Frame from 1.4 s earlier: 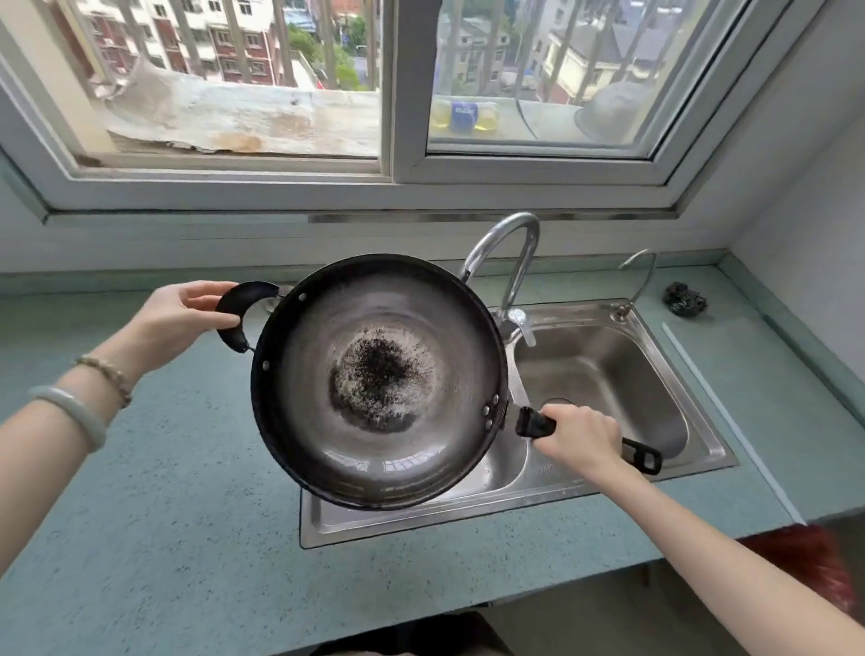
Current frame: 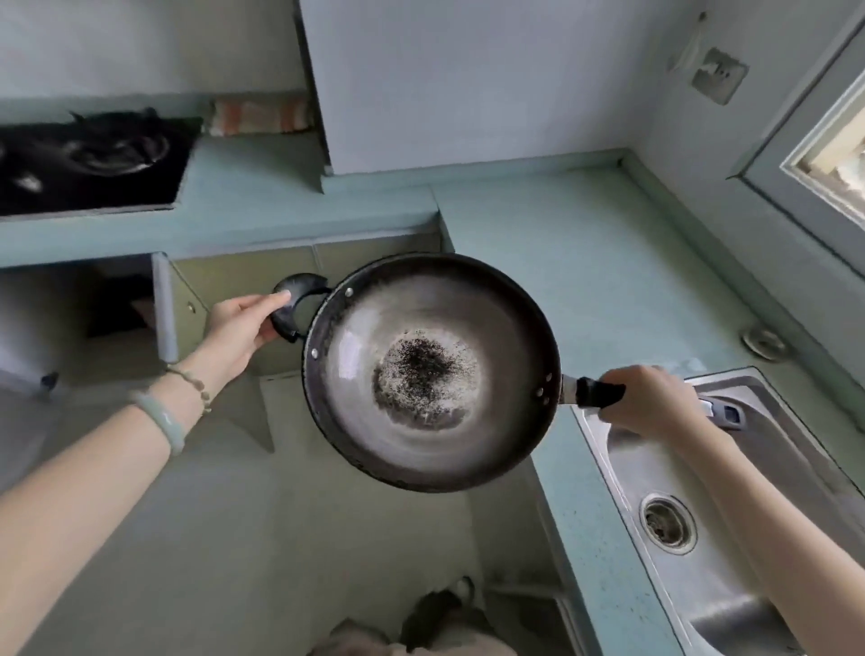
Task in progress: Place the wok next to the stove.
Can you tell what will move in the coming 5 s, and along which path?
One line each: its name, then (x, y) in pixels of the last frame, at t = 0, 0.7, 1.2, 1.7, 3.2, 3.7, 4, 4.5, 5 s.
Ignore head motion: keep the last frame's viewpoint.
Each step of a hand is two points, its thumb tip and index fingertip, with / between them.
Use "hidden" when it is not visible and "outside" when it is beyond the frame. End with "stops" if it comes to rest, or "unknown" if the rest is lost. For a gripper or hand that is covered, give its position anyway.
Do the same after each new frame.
black wok: (430, 372) outside outside outside outside outside outside outside outside
left hand: (288, 298)/(293, 306) outside outside outside outside outside outside outside outside
right hand: (610, 416)/(606, 407) (246, 419)/(241, 421) (46, 363)/(30, 371) outside outside outside outside outside outside

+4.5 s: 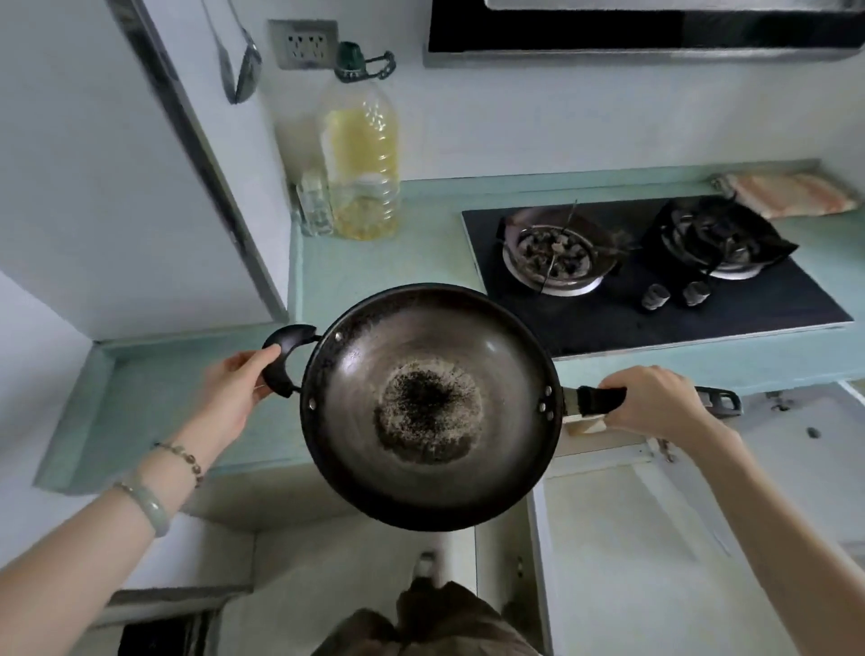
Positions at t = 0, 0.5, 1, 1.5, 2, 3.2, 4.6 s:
black wok: (431, 406) (433, 338) (406, 305) (407, 295) (407, 287) (407, 284) (379, 292)
left hand: (277, 349)/(272, 359) (335, 259)/(337, 269) (338, 234)/(336, 244) (343, 227)/(344, 239) (345, 224)/(329, 221) (459, 350)/(498, 380) (383, 400)/(404, 421)
right hand: (613, 420)/(599, 408) (590, 394)/(581, 387) (521, 376)/(515, 374) (519, 361)/(511, 357) (501, 353)/(512, 349) (520, 398)/(521, 399) (413, 439)/(417, 432)

